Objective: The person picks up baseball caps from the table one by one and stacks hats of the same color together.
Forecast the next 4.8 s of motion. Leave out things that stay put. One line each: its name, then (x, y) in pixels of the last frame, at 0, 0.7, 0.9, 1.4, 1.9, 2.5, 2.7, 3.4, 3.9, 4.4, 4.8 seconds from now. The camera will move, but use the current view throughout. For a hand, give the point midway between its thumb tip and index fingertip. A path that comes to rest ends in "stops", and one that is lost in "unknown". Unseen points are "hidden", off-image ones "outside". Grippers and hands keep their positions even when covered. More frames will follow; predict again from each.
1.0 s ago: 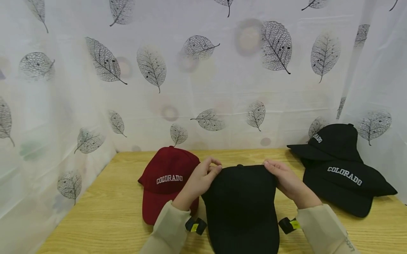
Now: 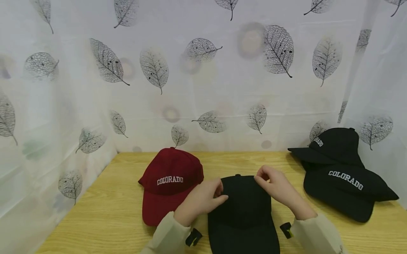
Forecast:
plain black baseball cap: (242, 215) (241, 213) (242, 205) (245, 194) stops
left hand: (224, 197) (225, 221) (227, 217) (230, 208) (232, 209) (232, 210) (232, 210) (231, 210) (232, 209) (231, 209) (229, 206)
right hand: (256, 180) (252, 225) (254, 218) (255, 210) stops

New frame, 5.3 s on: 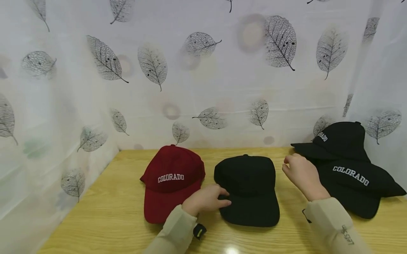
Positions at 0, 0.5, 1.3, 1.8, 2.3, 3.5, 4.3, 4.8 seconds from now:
black COLORADO baseball cap: (335, 142) (335, 142) (341, 143) (352, 143) (363, 143) (353, 132) (262, 136) (246, 145)
left hand: (229, 201) (229, 200) (227, 199) (227, 199) (227, 199) (227, 194) (221, 166) (217, 163)
right hand: (286, 166) (303, 156) (318, 154) unknown

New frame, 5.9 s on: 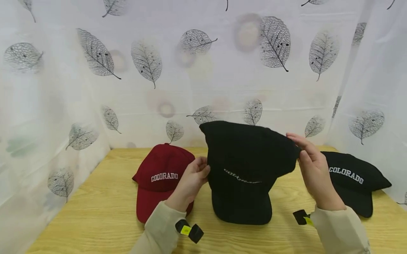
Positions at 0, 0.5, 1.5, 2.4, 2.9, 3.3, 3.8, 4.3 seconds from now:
black COLORADO baseball cap: (245, 162) (249, 178) (243, 174) (240, 178) (240, 184) (240, 185) stops
left hand: (212, 164) (217, 164) (212, 170) (216, 180) (219, 190) (220, 194) (219, 197) (218, 204)
right hand: (294, 143) (291, 155) (276, 162) (264, 170) (259, 174) (260, 182) stops

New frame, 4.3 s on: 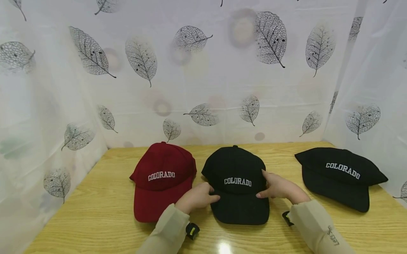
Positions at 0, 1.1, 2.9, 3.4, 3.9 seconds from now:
black COLORADO baseball cap: (238, 184) (239, 184) (236, 211) stops
black COLORADO baseball cap: (340, 177) (340, 177) hidden (340, 170) (297, 144)
left hand: (215, 201) (220, 187) unknown
right hand: (258, 182) (248, 172) unknown

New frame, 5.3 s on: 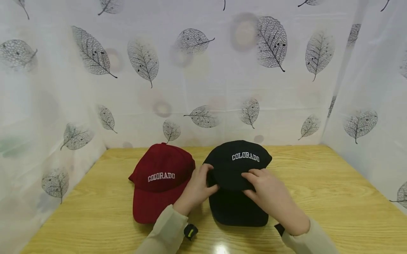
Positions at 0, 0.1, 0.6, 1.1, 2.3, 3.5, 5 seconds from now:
black COLORADO baseball cap: (238, 165) (238, 167) (237, 174) (237, 180) (238, 186) (242, 179) (244, 176)
left hand: (217, 179) (220, 179) (220, 188) (216, 198) (216, 199) (218, 196) (163, 166)
right hand: (241, 184) (240, 186) (250, 194) (249, 201) (261, 198) (261, 194) (243, 202)

